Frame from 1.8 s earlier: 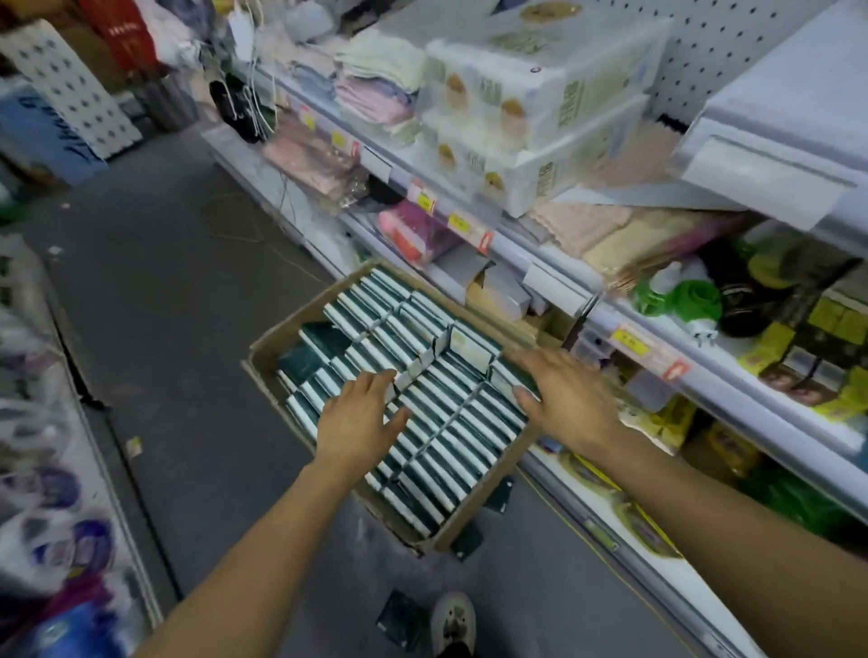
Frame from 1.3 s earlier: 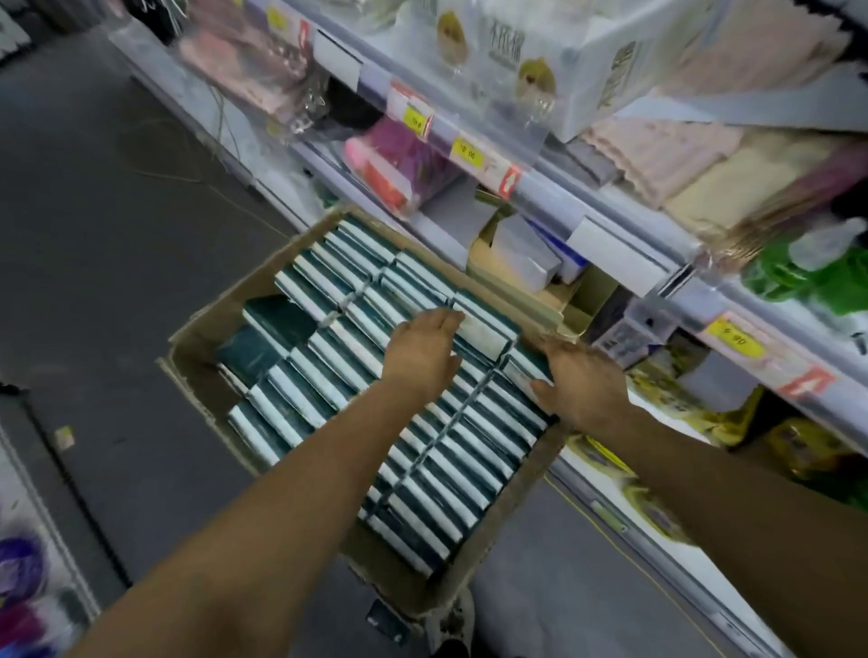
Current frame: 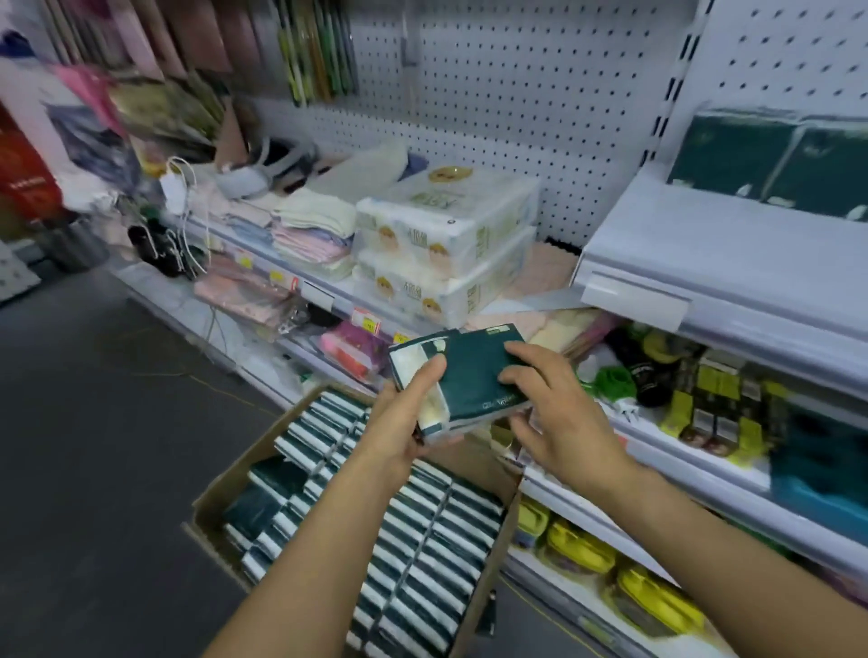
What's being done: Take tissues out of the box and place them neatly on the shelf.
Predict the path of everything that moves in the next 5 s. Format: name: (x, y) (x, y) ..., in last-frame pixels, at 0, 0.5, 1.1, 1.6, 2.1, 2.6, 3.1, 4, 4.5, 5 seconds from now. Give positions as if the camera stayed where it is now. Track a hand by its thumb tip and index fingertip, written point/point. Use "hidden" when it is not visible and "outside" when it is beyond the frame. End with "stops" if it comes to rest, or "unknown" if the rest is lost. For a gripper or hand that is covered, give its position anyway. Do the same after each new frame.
dark green tissue pack: (481, 370) (632, 234) outside outside outside outside stops
dark green tissue pack: (418, 380) (528, 276) (757, 208) (819, 210) (850, 202) outside outside outside outside outside
left hand: (448, 354)/(437, 366) (560, 252)/(549, 250) (788, 180)/(746, 183) (851, 183)/(805, 188) outside/(840, 172) outside outside outside outside (856, 250)/(823, 183)
right hand: (512, 417)/(500, 370) (629, 257)/(632, 263) outside outside outside outside outside outside outside outside

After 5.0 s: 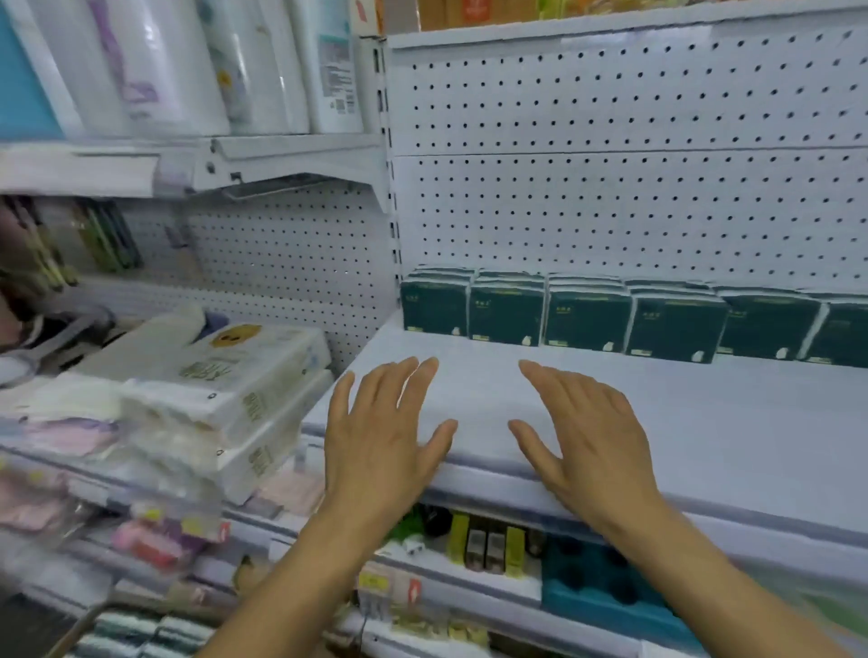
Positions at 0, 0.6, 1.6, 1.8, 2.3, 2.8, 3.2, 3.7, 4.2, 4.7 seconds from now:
dark green tissue pack: hidden hidden outside outside outside (116, 633) (290, 496) (697, 368) (805, 388) (766, 348)
dark green tissue pack: hidden hidden outside outside outside outside (203, 524) (576, 399) (700, 371) (711, 364)
left hand: (448, 417)/(426, 363) outside outside outside outside outside/(70, 640) (209, 510)/(206, 470) (539, 386)/(533, 359) (659, 353)/(650, 331) (672, 346)/(666, 327)
right hand: (517, 418)/(528, 367) outside/(165, 615) outside outside outside (169, 656)/(140, 616) (299, 519)/(359, 443) (713, 348)/(730, 321) (819, 378)/(799, 338) (792, 341)/(785, 301)

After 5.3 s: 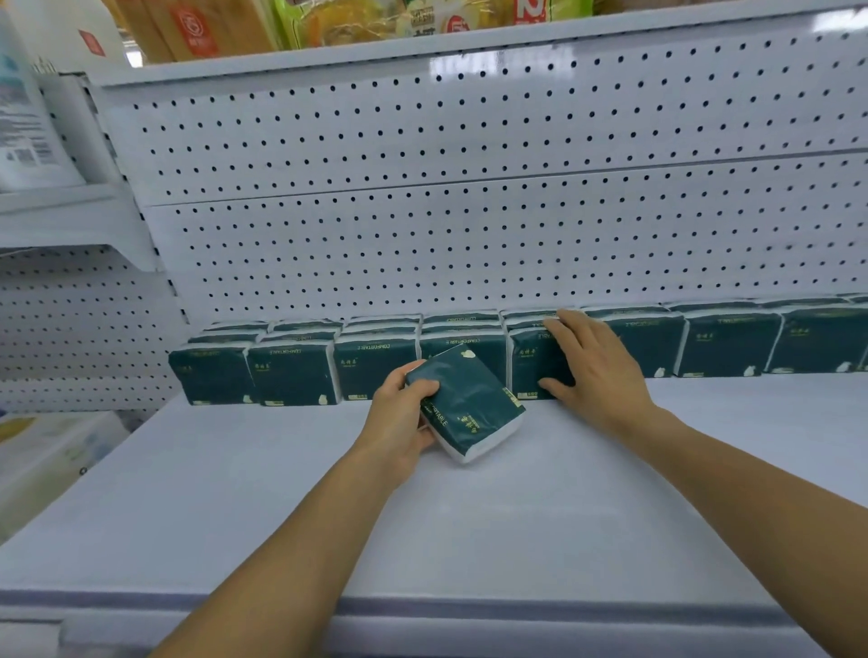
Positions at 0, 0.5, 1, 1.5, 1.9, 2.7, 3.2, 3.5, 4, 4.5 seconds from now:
dark green tissue pack: (465, 403) (465, 406) (610, 392) (663, 362) (645, 358) (644, 351) stops
left hand: (435, 385)/(434, 364) (443, 376)/(432, 354) (536, 350)/(513, 324) (550, 377)/(554, 306) (547, 372)/(554, 306) (519, 457)/(480, 380) outside outside outside outside
right hand: (546, 384)/(553, 325) (546, 393)/(504, 349) (614, 393)/(627, 366) (682, 363)/(714, 373) (659, 355)/(690, 346) (604, 422)/(616, 350) outside outside outside outside

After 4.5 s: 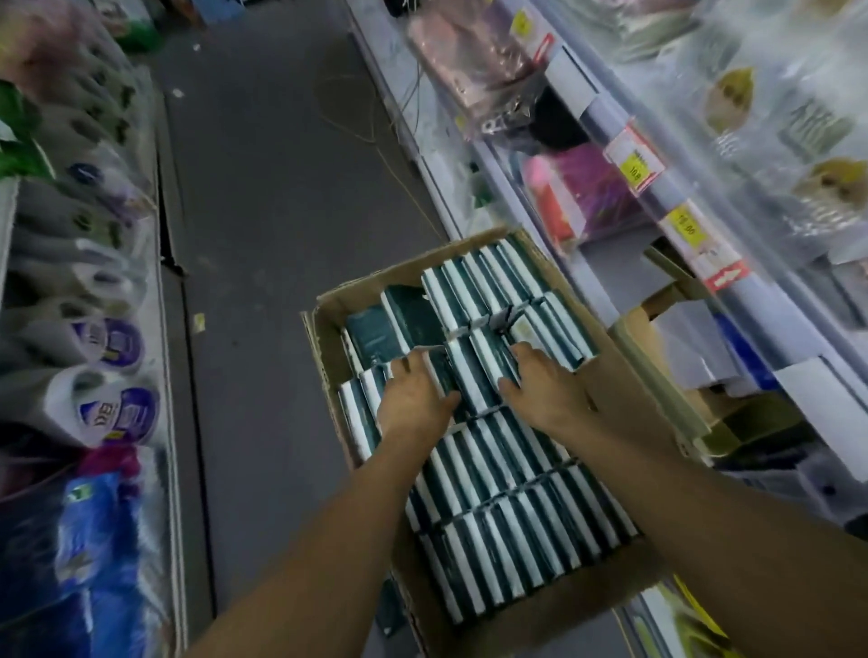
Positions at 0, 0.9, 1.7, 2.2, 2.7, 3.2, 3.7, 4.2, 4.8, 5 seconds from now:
dark green tissue pack: (496, 361) (496, 392) hidden hidden hidden hidden hidden hidden hidden hidden
dark green tissue pack: (442, 377) (463, 442) hidden hidden hidden hidden hidden hidden hidden hidden
left hand: (456, 393)/(417, 351) (440, 356)/(466, 409) unknown
right hand: (502, 374)/(516, 348) (542, 438)/(539, 412) unknown

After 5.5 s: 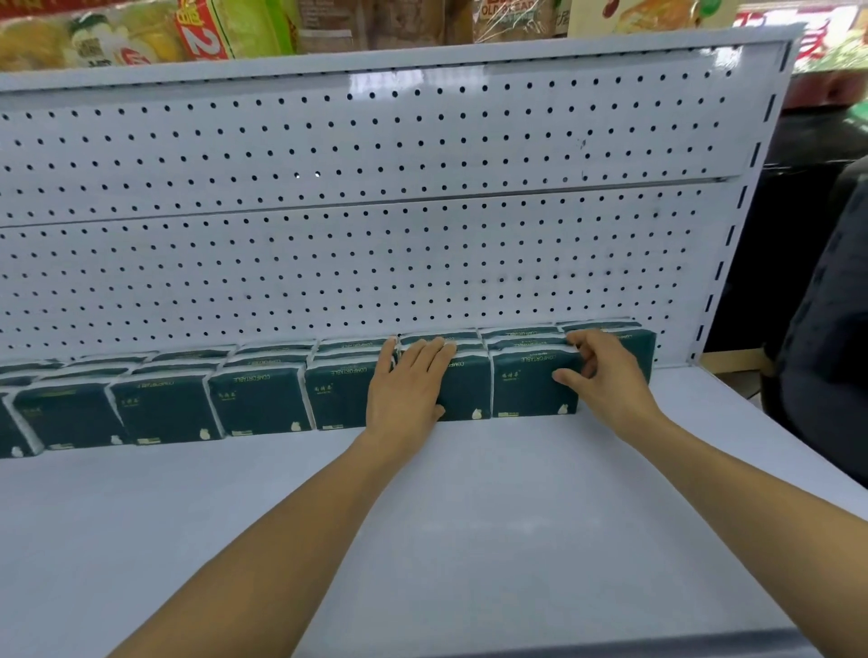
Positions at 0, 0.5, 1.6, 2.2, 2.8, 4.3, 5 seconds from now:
left hand: (442, 395)/(448, 334) (442, 402)/(428, 331) unknown
right hand: (557, 370)/(567, 342) (532, 379)/(534, 328) outside outside outside unknown

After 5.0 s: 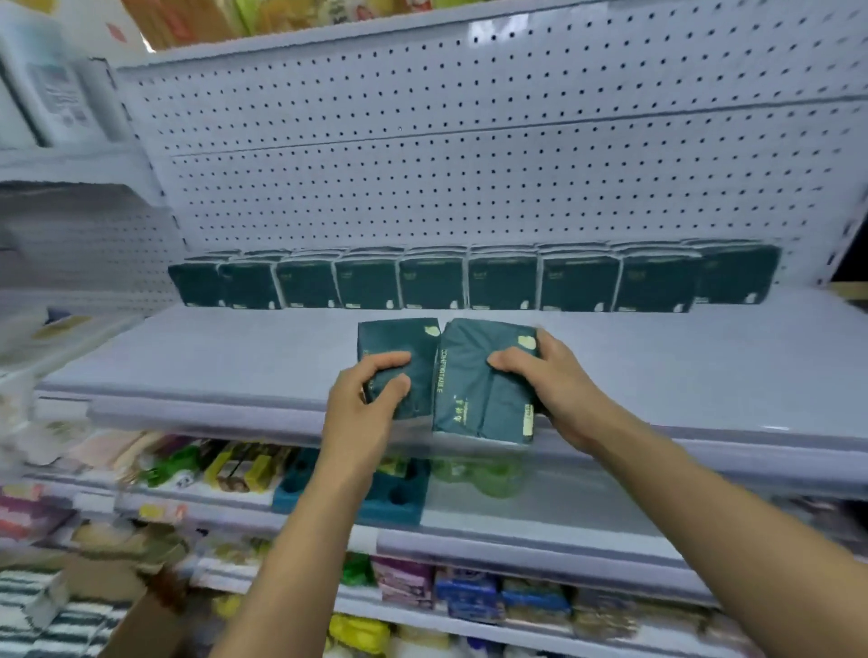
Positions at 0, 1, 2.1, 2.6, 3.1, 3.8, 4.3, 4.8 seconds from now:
dark green tissue pack: (486, 380) (750, 300) (771, 261) (722, 275) hidden hidden hidden hidden
dark green tissue pack: (399, 364) (630, 309) (657, 297) (454, 360) (268, 370) (198, 323) (182, 299) (194, 292)
left hand: (403, 377)/(412, 358) (623, 311)/(599, 260) (641, 293)/(640, 266) (430, 343)/(430, 325) (232, 354)/(234, 338) (189, 325)/(175, 293) (181, 312)/(170, 279) (192, 303)/(185, 273)
right hand: (487, 358)/(491, 342) (760, 317)/(764, 304) (744, 255)/(766, 232) (474, 354)/(470, 318) (296, 365)/(291, 332) (219, 326)/(214, 294) (205, 310)/(202, 279) (212, 300)/(212, 273)

